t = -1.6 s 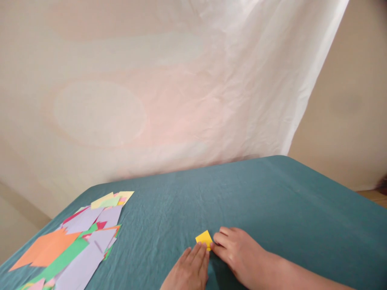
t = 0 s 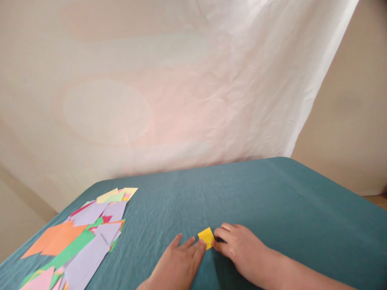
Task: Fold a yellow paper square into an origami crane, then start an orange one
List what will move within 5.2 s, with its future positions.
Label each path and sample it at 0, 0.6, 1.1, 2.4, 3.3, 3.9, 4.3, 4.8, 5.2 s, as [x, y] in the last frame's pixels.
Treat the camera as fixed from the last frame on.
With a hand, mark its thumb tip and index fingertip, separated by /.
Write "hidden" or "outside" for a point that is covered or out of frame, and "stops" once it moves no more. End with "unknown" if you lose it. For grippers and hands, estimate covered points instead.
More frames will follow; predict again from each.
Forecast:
folded yellow paper: [206, 238] [206, 239] [207, 239] [212, 244] stops
left hand: [195, 272]/[209, 248] [198, 267]/[208, 247] [195, 268]/[207, 247] [201, 272]/[217, 260] [201, 275]/[224, 257] [207, 271]/[221, 260] [208, 265]/[220, 258] [206, 266]/[219, 256] [200, 269]/[220, 257]
right hand: [220, 252]/[214, 250] [221, 249]/[218, 251] [226, 231]/[208, 228] [215, 243]/[215, 242] [213, 239]/[216, 240] stops

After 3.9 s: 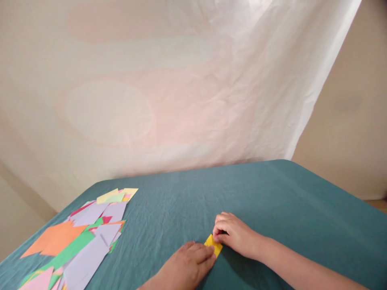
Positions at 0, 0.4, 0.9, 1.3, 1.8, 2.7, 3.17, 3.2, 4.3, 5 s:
left hand: [207, 274]/[222, 263] [209, 268]/[221, 261] [207, 269]/[220, 259] [200, 272]/[221, 260] [201, 279]/[222, 261] [198, 267]/[224, 261] [198, 265]/[223, 267] [199, 266]/[223, 268] [202, 269]/[226, 270] [207, 272]/[224, 273]
right hand: [214, 240]/[217, 242] [214, 240]/[215, 240] [215, 242]/[216, 241] [215, 242]/[217, 242] [214, 239]/[216, 242] [219, 240]/[217, 240] [216, 250]/[218, 245] [216, 250]/[217, 245] [213, 257]/[215, 246] [212, 255]/[215, 244]

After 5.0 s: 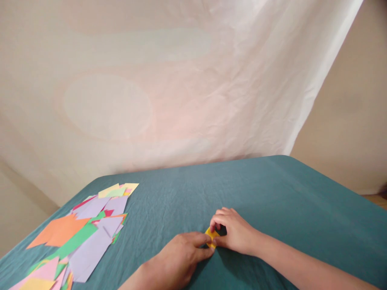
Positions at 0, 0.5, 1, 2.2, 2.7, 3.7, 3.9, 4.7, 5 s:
folded yellow paper: [212, 238] [212, 237] [212, 238] [211, 241] [212, 240] [211, 241] [213, 241] [217, 230] [219, 233]
left hand: [206, 258]/[222, 259] [209, 261]/[225, 261] [208, 262]/[224, 265] [202, 265]/[219, 264] [197, 254]/[216, 252] [206, 236]/[217, 226] [211, 245]/[220, 236] [213, 230]/[216, 234] [208, 236]/[215, 238]
right hand: [211, 244]/[214, 234] [217, 237]/[214, 230] [220, 230]/[214, 228] [221, 261]/[213, 255] [222, 261]/[213, 259] [234, 234]/[222, 240] [236, 234]/[222, 239] [225, 232]/[225, 236] [227, 236]/[228, 242]

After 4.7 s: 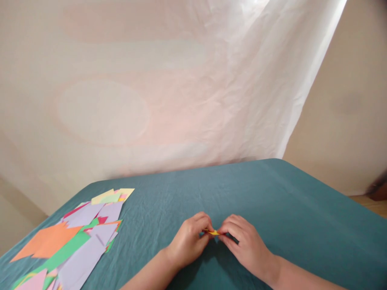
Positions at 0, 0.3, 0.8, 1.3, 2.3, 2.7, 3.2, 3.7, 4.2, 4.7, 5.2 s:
left hand: [209, 233]/[212, 237] [205, 240]/[211, 241] [214, 246]/[211, 247] [213, 241]/[213, 244] [209, 235]/[209, 241] [210, 235]/[209, 241] [208, 236]/[209, 237] stops
right hand: [221, 234]/[221, 239] [223, 239]/[224, 245] [223, 242]/[225, 246] [223, 241]/[224, 243] [223, 238]/[224, 240] [223, 237]/[225, 240] [224, 239]/[226, 240] [223, 240]/[217, 246] [222, 241]/[216, 247] [222, 245]/[215, 248] [222, 248]/[213, 248]

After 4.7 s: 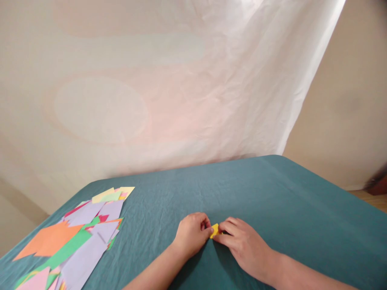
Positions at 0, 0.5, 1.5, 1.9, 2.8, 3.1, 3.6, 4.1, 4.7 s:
folded yellow paper: [215, 230] [216, 231] [217, 232] [217, 233] [217, 242] stops
left hand: [209, 230]/[209, 231] [210, 232]/[211, 232] [210, 236]/[211, 233] [210, 235]/[215, 230] [212, 258]/[220, 254] [207, 268]/[224, 258] [212, 266]/[228, 258] [214, 263]/[228, 257] [210, 264]/[227, 259]
right hand: [222, 241]/[216, 243] [223, 244]/[214, 244] [231, 232]/[225, 243] [229, 229]/[218, 227] [224, 246]/[225, 250] [223, 247]/[222, 248] [221, 241]/[223, 242] [221, 239]/[223, 241] [222, 238]/[223, 241]

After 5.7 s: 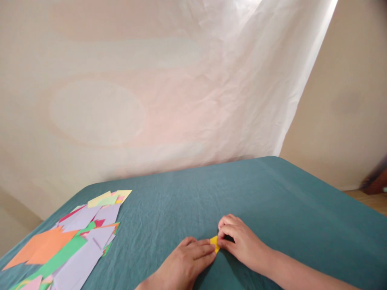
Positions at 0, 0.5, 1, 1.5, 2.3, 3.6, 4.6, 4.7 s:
left hand: [203, 272]/[226, 259] [201, 274]/[224, 259] [201, 274]/[224, 259] [198, 274]/[224, 261] [200, 272]/[224, 264] [190, 271]/[218, 273] stops
right hand: [218, 243]/[221, 244] [219, 245]/[218, 248] [220, 243]/[219, 248] [220, 243]/[218, 248] [228, 260]/[220, 253] [226, 266]/[217, 262] [220, 262]/[213, 262] [220, 257]/[213, 257]

